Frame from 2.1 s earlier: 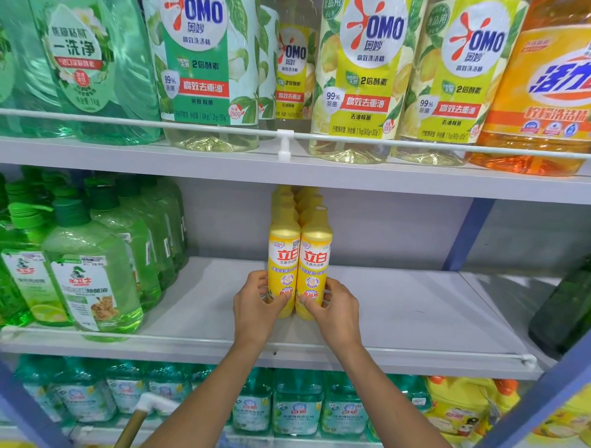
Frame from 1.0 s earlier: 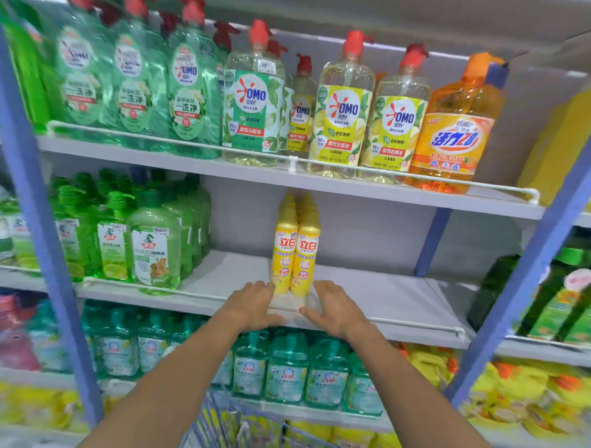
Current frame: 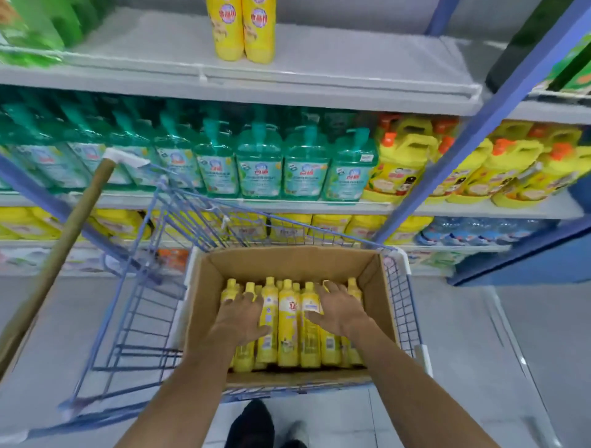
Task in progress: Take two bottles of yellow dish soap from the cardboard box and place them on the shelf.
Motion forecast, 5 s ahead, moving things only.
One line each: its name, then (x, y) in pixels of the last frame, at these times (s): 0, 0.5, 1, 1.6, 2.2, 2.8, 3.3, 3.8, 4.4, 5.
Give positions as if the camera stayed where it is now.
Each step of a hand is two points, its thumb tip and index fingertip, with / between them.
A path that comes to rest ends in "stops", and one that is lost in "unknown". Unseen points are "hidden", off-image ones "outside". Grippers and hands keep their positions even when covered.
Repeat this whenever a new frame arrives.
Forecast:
yellow dish soap bottle: (245, 337) (245, 337) (245, 337) (247, 339) (246, 287) (247, 108) outside outside outside outside
yellow dish soap bottle: (330, 331) (330, 331) (330, 331) (331, 339) (307, 298) (291, 139) outside outside outside outside
left hand: (270, 321)/(257, 294) (269, 297)/(257, 284) (256, 301)/(249, 287) (261, 310)/(254, 293) (256, 277)/(242, 269) (255, 76)/(245, 33) outside outside outside outside
right hand: (305, 308)/(318, 280) (316, 297)/(328, 281) (319, 302)/(331, 283) (317, 311)/(327, 301) (291, 279)/(303, 266) (273, 109)/(282, 81) outside outside outside outside

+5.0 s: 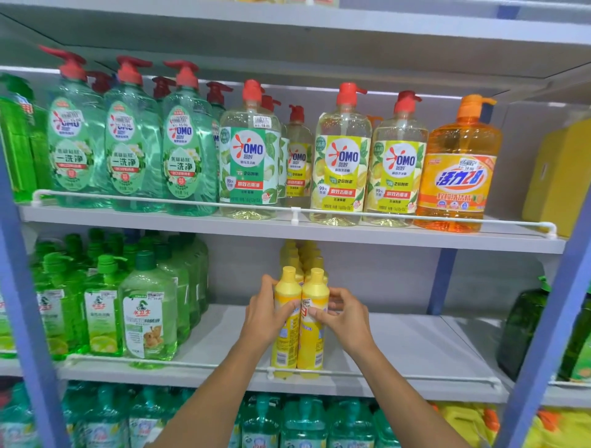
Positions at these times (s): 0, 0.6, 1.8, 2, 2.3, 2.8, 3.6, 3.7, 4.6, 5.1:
yellow dish soap bottle: (286, 324) (288, 324) (292, 320) (292, 319) (291, 319) (290, 318) (292, 312) (274, 318) stops
yellow dish soap bottle: (313, 324) (314, 323) (319, 321) (319, 320) (317, 320) (317, 319) (318, 314) (299, 313) stops
left hand: (301, 300)/(279, 293) (301, 336)/(287, 316) (300, 346)/(284, 330) (301, 353)/(285, 334) (302, 349)/(284, 334) (298, 344)/(283, 328) (292, 361)/(275, 335) (291, 381)/(277, 346) outside outside
right hand: (311, 311)/(323, 291) (310, 313)/(322, 296) (311, 347)/(321, 325) (308, 349)/(321, 331) (306, 348)/(319, 332) (306, 347)/(317, 332) (307, 356)/(317, 342) (314, 370)/(323, 348) outside outside

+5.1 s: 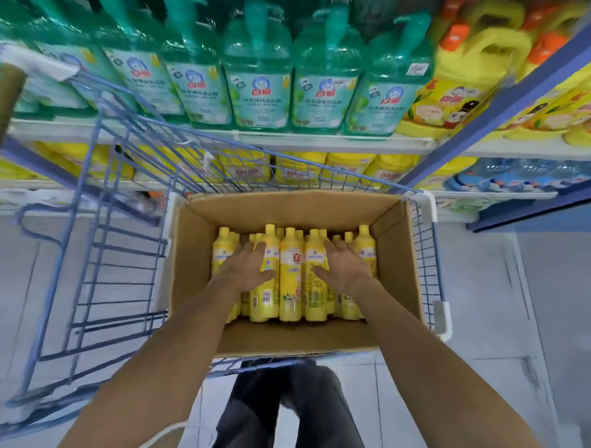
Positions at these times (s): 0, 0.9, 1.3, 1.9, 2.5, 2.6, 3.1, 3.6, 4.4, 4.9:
yellow dish soap bottle: (269, 275) (270, 277) (285, 228) outside hidden hidden outside outside outside outside
yellow dish soap bottle: (315, 279) (313, 278) (318, 226) outside outside outside outside outside outside outside
left hand: (274, 270)/(261, 246) (286, 260)/(266, 249) (297, 226)/(281, 195) outside unknown
right hand: (314, 265)/(328, 240) (299, 260)/(311, 245) (308, 216)/(321, 192) outside outside outside outside outside outside outside

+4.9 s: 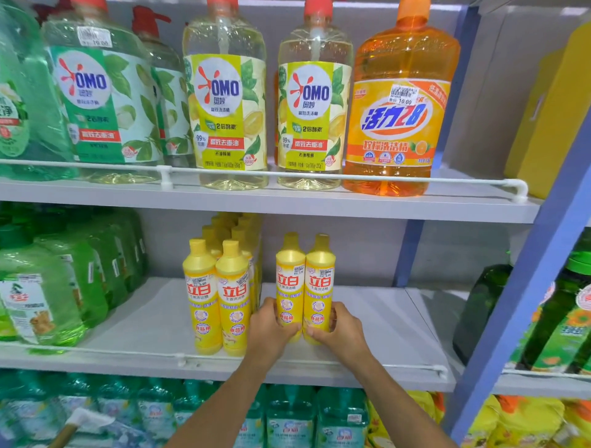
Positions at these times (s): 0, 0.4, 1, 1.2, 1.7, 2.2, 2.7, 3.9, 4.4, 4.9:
yellow dish soap bottle: (290, 287) (294, 257) (293, 246) (292, 246) (292, 248) (284, 228) stops
yellow dish soap bottle: (319, 289) (317, 253) (309, 246) (306, 246) (306, 249) (304, 233) stops
left hand: (302, 324)/(285, 309) (301, 306)/(287, 297) (300, 281)/(288, 278) (302, 281)/(284, 276) (300, 281)/(283, 277) (303, 295)/(287, 284) (305, 375)/(288, 340) outside outside outside
right hand: (305, 330)/(322, 309) (300, 306)/(316, 292) (302, 285)/(313, 273) (302, 284)/(312, 274) (301, 284)/(311, 276) (305, 291)/(315, 279) (309, 372)/(329, 325) outside outside outside

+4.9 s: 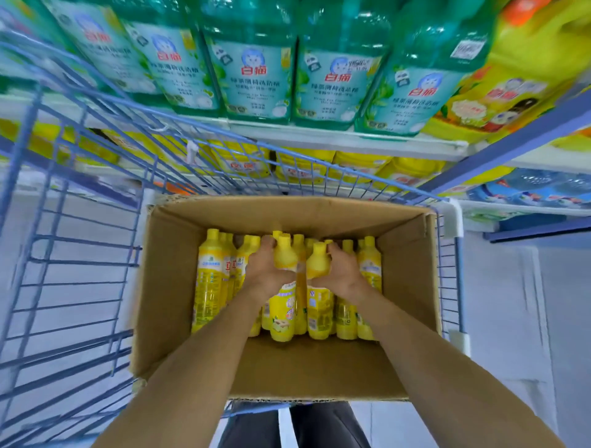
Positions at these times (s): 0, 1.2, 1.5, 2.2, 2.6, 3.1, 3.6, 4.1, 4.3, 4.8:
yellow dish soap bottle: (284, 290) hidden hidden hidden hidden hidden outside outside outside outside
yellow dish soap bottle: (319, 292) hidden hidden hidden hidden hidden outside outside outside outside

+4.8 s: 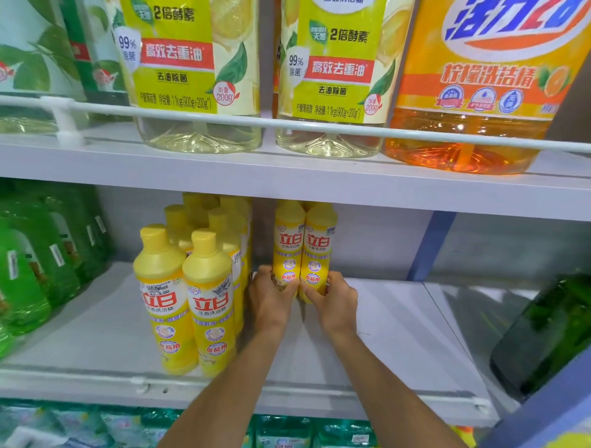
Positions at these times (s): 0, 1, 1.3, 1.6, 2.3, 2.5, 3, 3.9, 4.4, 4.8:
left hand: (301, 279)/(281, 272) (308, 336)/(295, 304) (317, 410)/(291, 356) outside outside outside outside outside outside (275, 372)/(271, 297)
right hand: (301, 283)/(318, 277) (319, 324)/(339, 291) (325, 395)/(348, 330) outside outside outside outside outside outside (300, 364)/(315, 311)

